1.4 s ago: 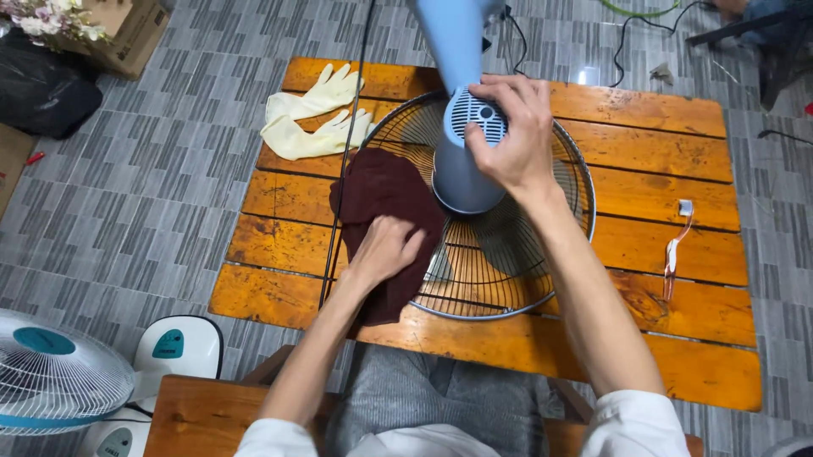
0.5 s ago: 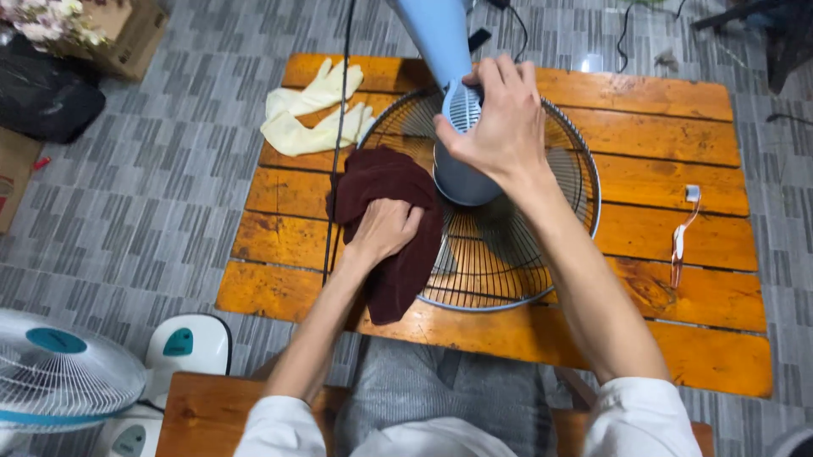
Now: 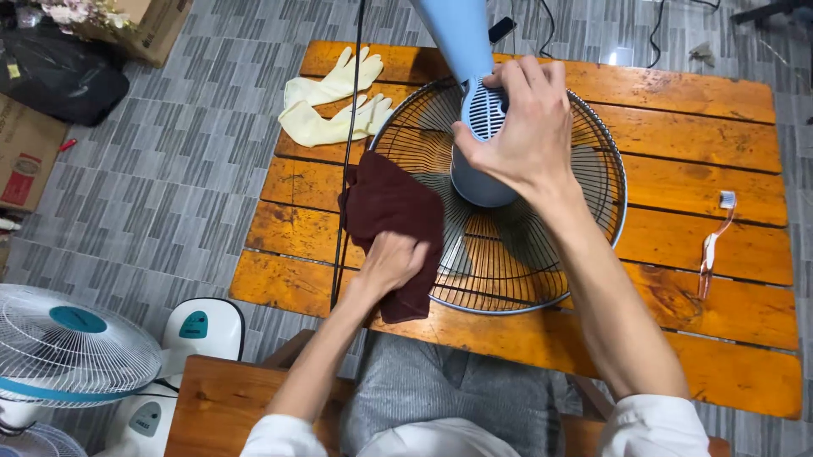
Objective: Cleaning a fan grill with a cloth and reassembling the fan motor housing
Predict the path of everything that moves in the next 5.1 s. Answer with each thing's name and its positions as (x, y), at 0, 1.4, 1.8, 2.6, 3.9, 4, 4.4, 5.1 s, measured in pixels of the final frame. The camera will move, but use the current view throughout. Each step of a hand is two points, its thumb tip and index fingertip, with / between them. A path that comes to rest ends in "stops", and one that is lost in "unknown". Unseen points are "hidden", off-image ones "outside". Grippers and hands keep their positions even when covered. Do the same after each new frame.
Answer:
dark maroon cloth: (394, 225) (413, 225) (417, 225) (417, 230) (453, 245) (455, 253) (455, 248) (448, 246)
left hand: (421, 241)/(405, 263) (432, 267)/(431, 281) (461, 261)/(446, 276) (465, 272)/(444, 293) (519, 283)/(496, 282) (531, 288)/(502, 285) (535, 276)/(511, 286) (484, 292)/(475, 305)

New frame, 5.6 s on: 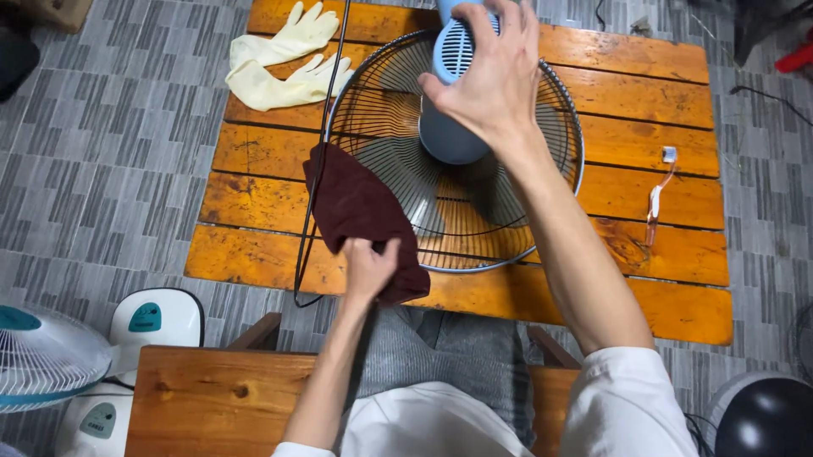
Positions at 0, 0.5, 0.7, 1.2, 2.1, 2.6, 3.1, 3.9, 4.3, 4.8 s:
dark maroon cloth: (365, 218) (368, 212) (364, 218) (362, 223) (377, 211) (378, 209) (381, 209) (400, 202) (399, 205) (368, 214)
left hand: (395, 236)/(387, 262) (402, 226)/(376, 248) (385, 224)/(358, 244) (396, 239)/(394, 243) (418, 215)/(407, 227) (417, 211)/(408, 224) (424, 192)/(417, 195) (476, 193)/(458, 197) (478, 200)/(461, 204) (403, 233)/(385, 247)
right hand: (427, 74)/(457, 17) (436, 83)/(455, 20) (437, 86)/(450, 20) (438, 95)/(444, 29) (442, 102)/(445, 35) (440, 104)/(444, 37) (440, 103)/(447, 38) (445, 100)/(451, 34) (445, 99)/(452, 34) (447, 98)/(447, 28)

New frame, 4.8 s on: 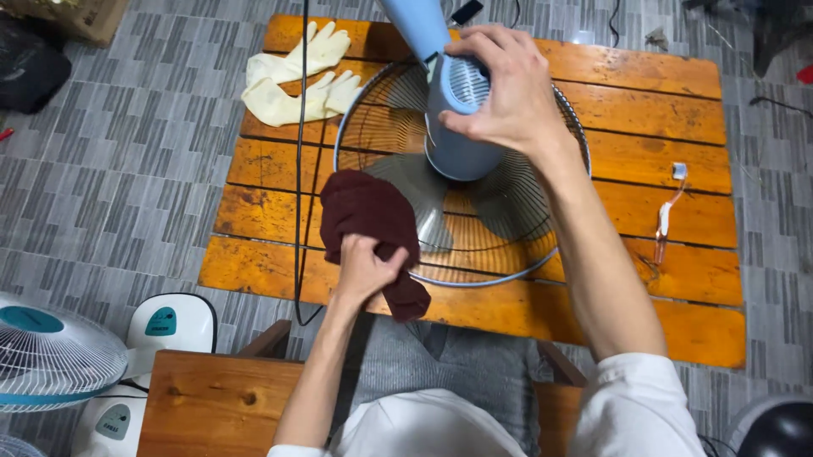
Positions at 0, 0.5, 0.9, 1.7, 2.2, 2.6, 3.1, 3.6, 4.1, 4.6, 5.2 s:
dark maroon cloth: (373, 230) (375, 235) (380, 229) (375, 232) (373, 230) (383, 217) (376, 229) (367, 222) (386, 215) (381, 233) (392, 241)
left hand: (407, 248)/(389, 262) (414, 252)/(409, 253) (420, 239)/(413, 236) (405, 251)/(408, 248) (405, 255)/(404, 251) (435, 195)/(421, 190) (404, 231)/(391, 254) (401, 229)/(388, 241) (432, 190)/(420, 183) (426, 237)/(411, 250) (440, 255)/(426, 274)
right hand: (449, 121)/(449, 55) (447, 125)/(443, 60) (446, 126)/(445, 61) (450, 129)/(446, 65) (446, 126)/(448, 61) (453, 128)/(447, 64) (454, 127)/(453, 62) (451, 126)/(451, 61) (453, 126)/(451, 61) (449, 117)/(441, 60) (448, 122)/(437, 70)

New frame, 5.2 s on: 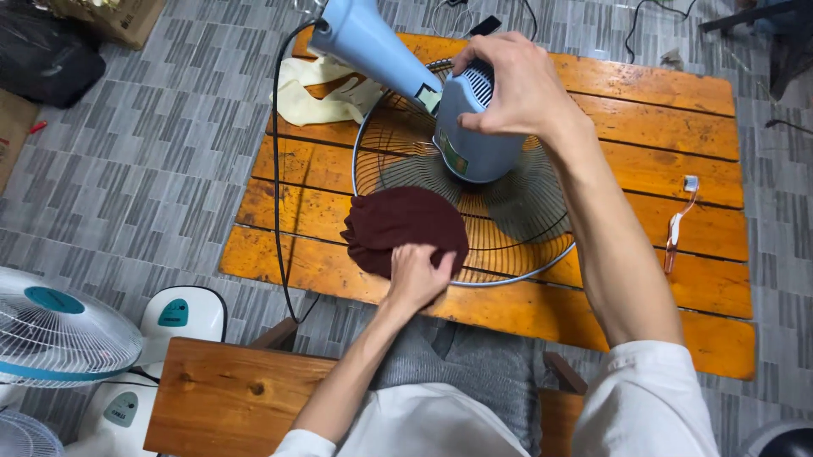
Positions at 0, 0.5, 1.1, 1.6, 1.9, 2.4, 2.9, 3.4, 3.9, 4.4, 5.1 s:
dark maroon cloth: (405, 235) (411, 227) (408, 241) (422, 245) (442, 239) (416, 237) (395, 228) (411, 210) (396, 221) (406, 217) (406, 217)
left hand: (451, 250)/(437, 269) (463, 224)/(454, 224) (456, 257)/(451, 257) (479, 261)/(468, 286) (484, 280)/(482, 293) (449, 245)/(441, 244) (422, 241)/(418, 247) (447, 196)/(441, 202) (428, 219)/(425, 220) (445, 199)/(436, 207) (447, 202)/(432, 213)

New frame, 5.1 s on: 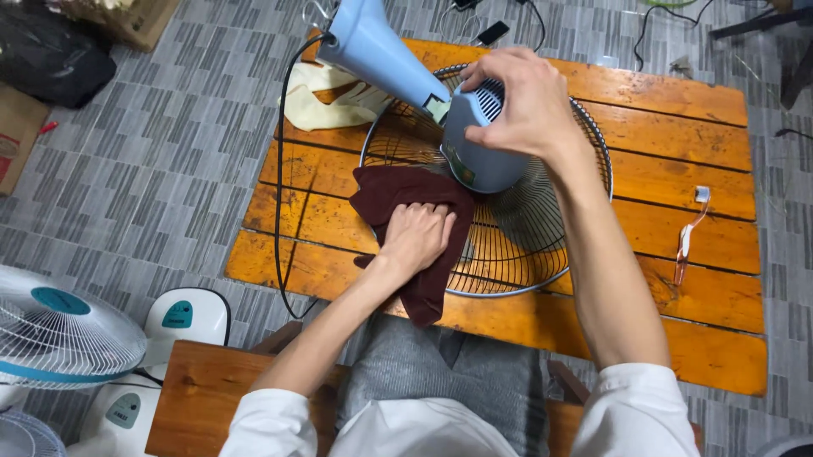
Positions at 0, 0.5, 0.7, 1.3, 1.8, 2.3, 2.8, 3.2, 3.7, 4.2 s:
dark maroon cloth: (413, 226) (392, 234) (389, 241) (393, 241) (396, 246) (406, 243) (418, 235) (397, 237) (391, 242) (409, 251)
blue fan with wire grill: (483, 155) (488, 157) (488, 161) (485, 156) (484, 157) (488, 160) (482, 157) (480, 156) (471, 155) (467, 160)
left hand: (455, 212)/(439, 222) (416, 246)/(404, 254) (411, 251)/(401, 259) (430, 260)/(422, 266) (427, 260)/(412, 277) (446, 248)/(438, 248) (473, 237)/(466, 240) (427, 219)/(420, 223) (425, 242)/(414, 262) (452, 238)/(443, 247)
right hand: (475, 131)/(467, 92) (476, 134)/(470, 93) (476, 136)/(470, 94) (475, 135)/(469, 93) (478, 134)/(472, 94) (476, 131)/(471, 93) (473, 132)/(469, 94) (478, 134)/(470, 91) (468, 132)/(465, 83) (464, 140)/(477, 70)

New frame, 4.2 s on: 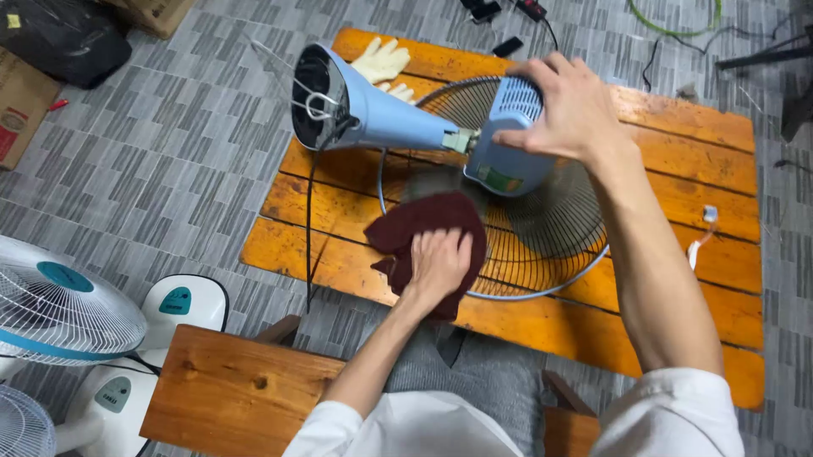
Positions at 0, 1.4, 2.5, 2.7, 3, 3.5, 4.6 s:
dark maroon cloth: (427, 248) (444, 235) (435, 237) (430, 242) (428, 256) (425, 249) (405, 251)
blue fan with wire grill: (495, 160) (515, 164) (516, 167) (516, 168) (513, 170) (519, 167) (503, 165)
left hand: (471, 237)/(459, 246) (493, 226)/(487, 229) (479, 235)/(470, 235) (463, 261)/(461, 255) (469, 270)/(460, 272) (458, 252)/(446, 260) (424, 263)/(416, 270)

